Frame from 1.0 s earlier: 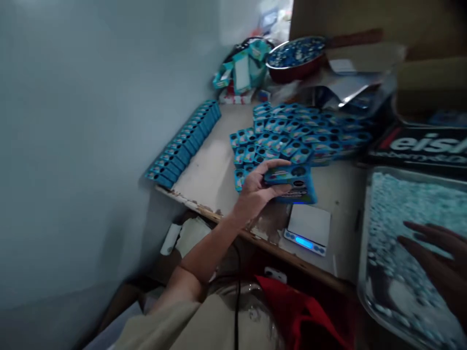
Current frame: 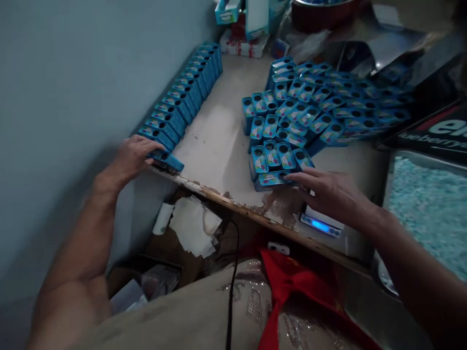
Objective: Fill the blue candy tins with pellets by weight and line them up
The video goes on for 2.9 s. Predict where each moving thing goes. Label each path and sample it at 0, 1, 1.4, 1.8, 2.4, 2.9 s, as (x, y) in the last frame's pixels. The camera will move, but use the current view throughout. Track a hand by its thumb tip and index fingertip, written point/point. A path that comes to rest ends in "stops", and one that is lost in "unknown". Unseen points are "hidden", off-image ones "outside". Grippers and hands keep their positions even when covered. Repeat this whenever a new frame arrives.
blue candy tin: (273, 181) (347, 197) (347, 197) (347, 197) (347, 197) outside
right hand: (297, 186)/(284, 180) (406, 216)/(407, 207) (389, 225)/(402, 207) (392, 223)/(399, 218) (390, 218)/(392, 216) (458, 189)/(430, 195)

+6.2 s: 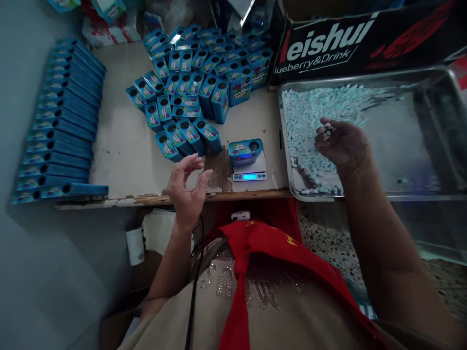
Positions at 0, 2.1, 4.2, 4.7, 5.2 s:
blue candy tin: (245, 152) (245, 152) hidden (88, 175) (88, 175)
right hand: (328, 128)/(321, 124) (308, 130)/(309, 133) (298, 162)/(308, 131) (292, 150)/(286, 145) (323, 129)/(337, 132)

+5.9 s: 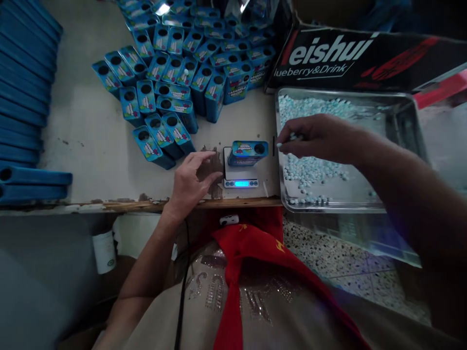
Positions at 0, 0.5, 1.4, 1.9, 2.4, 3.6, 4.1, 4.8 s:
blue candy tin: (248, 153) (248, 153) (248, 153) (248, 153) (247, 140) hidden hidden (29, 159)
left hand: (221, 172)/(216, 154) (213, 176)/(209, 159) (217, 168)/(218, 148) (234, 163)/(226, 135) (240, 146)/(245, 126) unknown
right hand: (279, 151)/(279, 151) (268, 149)/(256, 153) (280, 144)/(272, 150) (270, 141)/(260, 147) (289, 136)/(283, 134) (277, 145)/(282, 136) (289, 175)/(282, 170) (318, 148)/(322, 154)

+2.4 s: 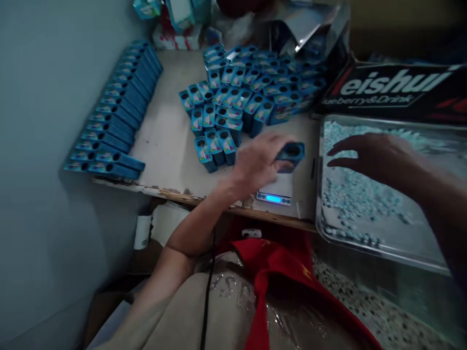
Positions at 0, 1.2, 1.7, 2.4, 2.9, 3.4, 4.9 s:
blue candy tin: (287, 154) hidden hidden (130, 148) stops
blue candy tin: (228, 146) (228, 146) (228, 146) (228, 146) (284, 169) (288, 171) (288, 171)
handful of pale mint pellets: hidden hidden hidden (378, 187) (366, 167) (338, 158) (311, 167)
right hand: (334, 157)/(327, 153) (319, 162)/(325, 155) (328, 197)/(321, 190) (370, 173)/(376, 181) (347, 163)/(356, 167) (316, 151)/(317, 156) (292, 155)/(301, 170)

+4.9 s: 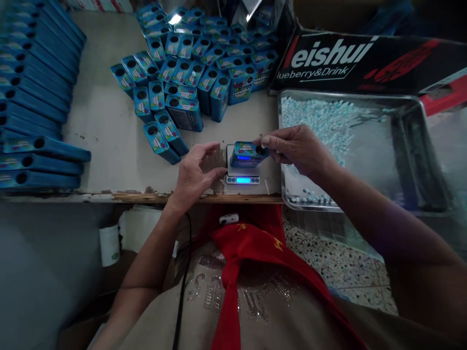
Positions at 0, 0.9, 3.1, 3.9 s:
blue candy tin: (250, 154) (250, 154) (63, 151) (59, 139)
blue candy tin: (171, 133) (171, 133) (182, 140) (240, 150)
handful of pale mint pellets: (269, 146) (299, 143) hidden hidden
left hand: (229, 167)/(218, 144) (253, 162)/(250, 132) (64, 146)/(70, 142) (128, 162)/(96, 142)
right hand: (250, 136)/(261, 151) (286, 134)/(288, 132) (184, 132)/(187, 140) (294, 171)/(295, 165)

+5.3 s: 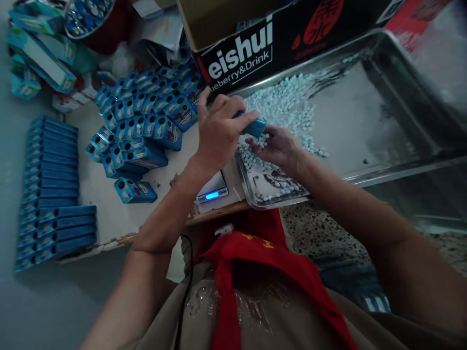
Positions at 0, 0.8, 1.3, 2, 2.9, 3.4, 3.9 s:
blue candy tin: (248, 124) (196, 177) stops
left hand: (248, 125)/(256, 119) (194, 196)/(176, 173) (169, 207)/(153, 196) (177, 214)/(168, 203) (179, 212)/(175, 206) (182, 206)/(179, 200) (183, 205)/(182, 199)
right hand: (251, 125)/(254, 132) (263, 138)/(257, 137) (267, 146)/(261, 145) (205, 172)/(199, 174) (209, 151)/(206, 158) (270, 172)/(268, 174) (243, 170)/(246, 167)

